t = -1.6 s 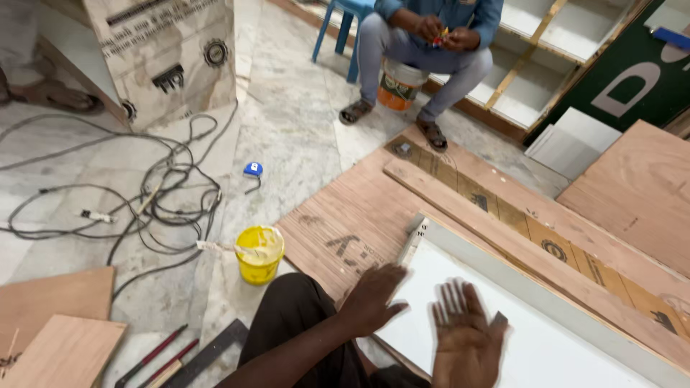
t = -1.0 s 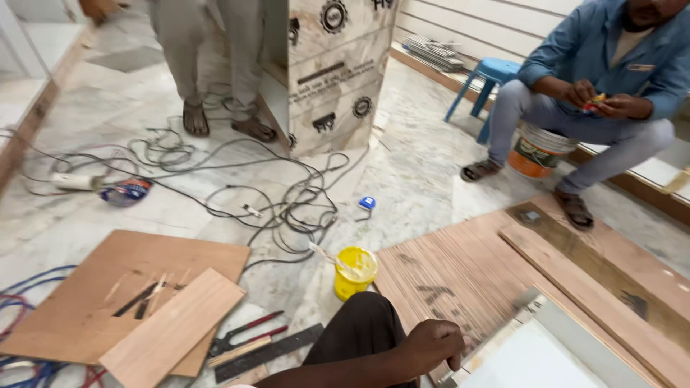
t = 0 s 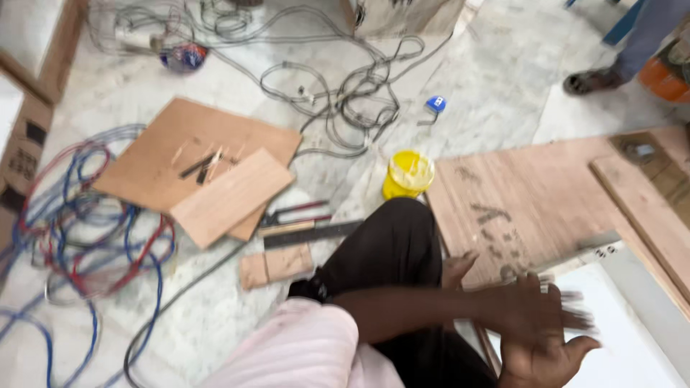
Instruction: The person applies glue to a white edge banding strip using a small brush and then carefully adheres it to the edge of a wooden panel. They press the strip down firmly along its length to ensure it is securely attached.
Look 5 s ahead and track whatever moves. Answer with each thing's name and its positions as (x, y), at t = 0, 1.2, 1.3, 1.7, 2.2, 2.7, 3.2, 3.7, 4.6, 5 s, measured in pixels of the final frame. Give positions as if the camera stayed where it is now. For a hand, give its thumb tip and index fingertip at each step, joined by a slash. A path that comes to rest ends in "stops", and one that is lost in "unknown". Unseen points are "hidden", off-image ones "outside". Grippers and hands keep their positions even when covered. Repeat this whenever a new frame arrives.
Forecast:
roll of masking tape: hidden outside outside outside outside outside outside (564, 338) (572, 301) (582, 322)
left hand: (546, 348)/(567, 321) (495, 279)/(486, 273) (510, 309)/(501, 304) outside outside outside/(500, 384) outside (605, 348)/(605, 305) (607, 304)/(604, 278) (611, 329)/(615, 310)
right hand: (605, 341)/(553, 287) outside outside outside outside outside outside (560, 342)/(573, 336) (549, 298)/(561, 289) (570, 313)/(570, 305)

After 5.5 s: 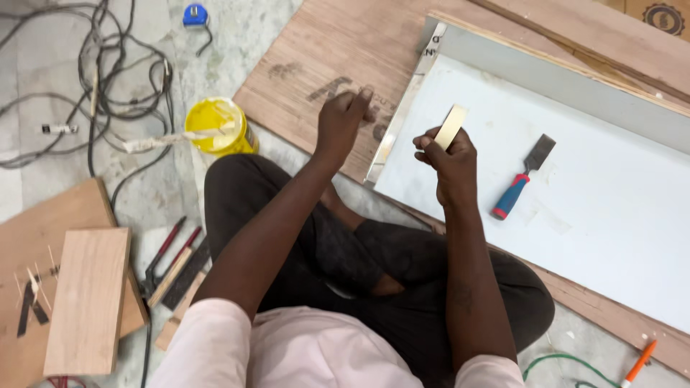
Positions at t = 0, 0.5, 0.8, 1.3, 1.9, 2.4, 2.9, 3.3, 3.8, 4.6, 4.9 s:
roll of masking tape: (451, 128) (411, 151) (411, 138) (435, 59) (425, 91) (417, 97) (422, 100) (422, 99) (422, 100) (426, 103) (437, 73)
left hand: (372, 93)/(370, 110) (375, 166)/(374, 152) (374, 167)/(374, 148) (372, 167)/(371, 148) (375, 166)/(374, 147) (380, 118)/(383, 97) (377, 120)/(386, 111) (380, 115)/(392, 94) (373, 119)/(381, 105) (353, 159)/(352, 148) (395, 107)/(388, 100)
right hand: (424, 140)/(430, 135) (374, 154)/(396, 150) (377, 141)/(398, 141) (408, 60)/(433, 68) (406, 89)/(421, 96) (399, 96)/(410, 99) (403, 98)/(414, 101) (404, 97)/(414, 100) (401, 98)/(411, 101) (405, 101)/(413, 105) (415, 69)/(429, 74)

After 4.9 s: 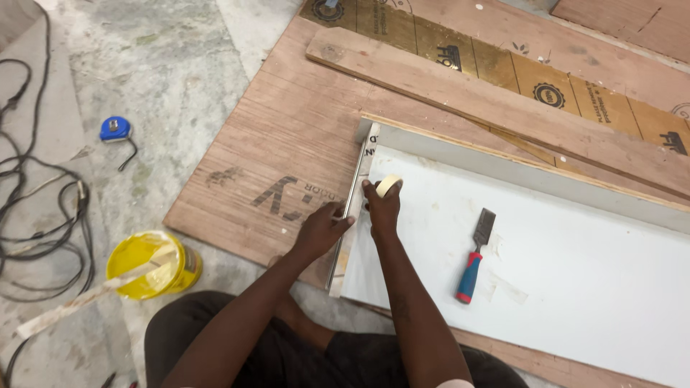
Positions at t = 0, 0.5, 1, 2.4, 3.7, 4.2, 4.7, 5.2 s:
roll of masking tape: (388, 188) (400, 142) (403, 143) hidden (398, 201) stops
chisel with blue and red handle: (475, 255) (475, 255) (475, 255) (385, 181) (373, 177) (363, 203) (391, 211) (420, 214)
left hand: (352, 221)/(343, 211) (366, 200)/(355, 186) (366, 199)/(354, 185) (369, 201)/(364, 179) (364, 197)/(364, 181) (356, 166)/(361, 170) (365, 177)/(369, 184) (374, 131)/(368, 120)
right hand: (366, 182)/(379, 183) (377, 125)/(390, 130) (389, 130)/(390, 135) (388, 171)/(395, 167) (380, 166)/(390, 163) (377, 221)/(384, 204) (403, 232)/(411, 217) (420, 219)/(428, 207)

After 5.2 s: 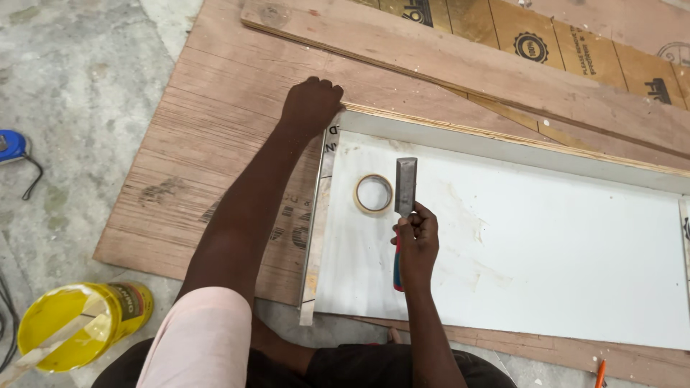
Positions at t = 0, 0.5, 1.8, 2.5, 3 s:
chisel with blue and red handle: (403, 223) (405, 215) (437, 235) (443, 277) (443, 277)
left hand: (342, 112)/(333, 99) (337, 101)/(336, 97) (312, 138)/(306, 146) (303, 290)/(297, 270) (310, 312)/(299, 278)
right hand: (403, 221)/(410, 204) (402, 214)/(409, 199) (427, 235)/(441, 232) (319, 286)/(318, 279) (310, 292)/(317, 280)

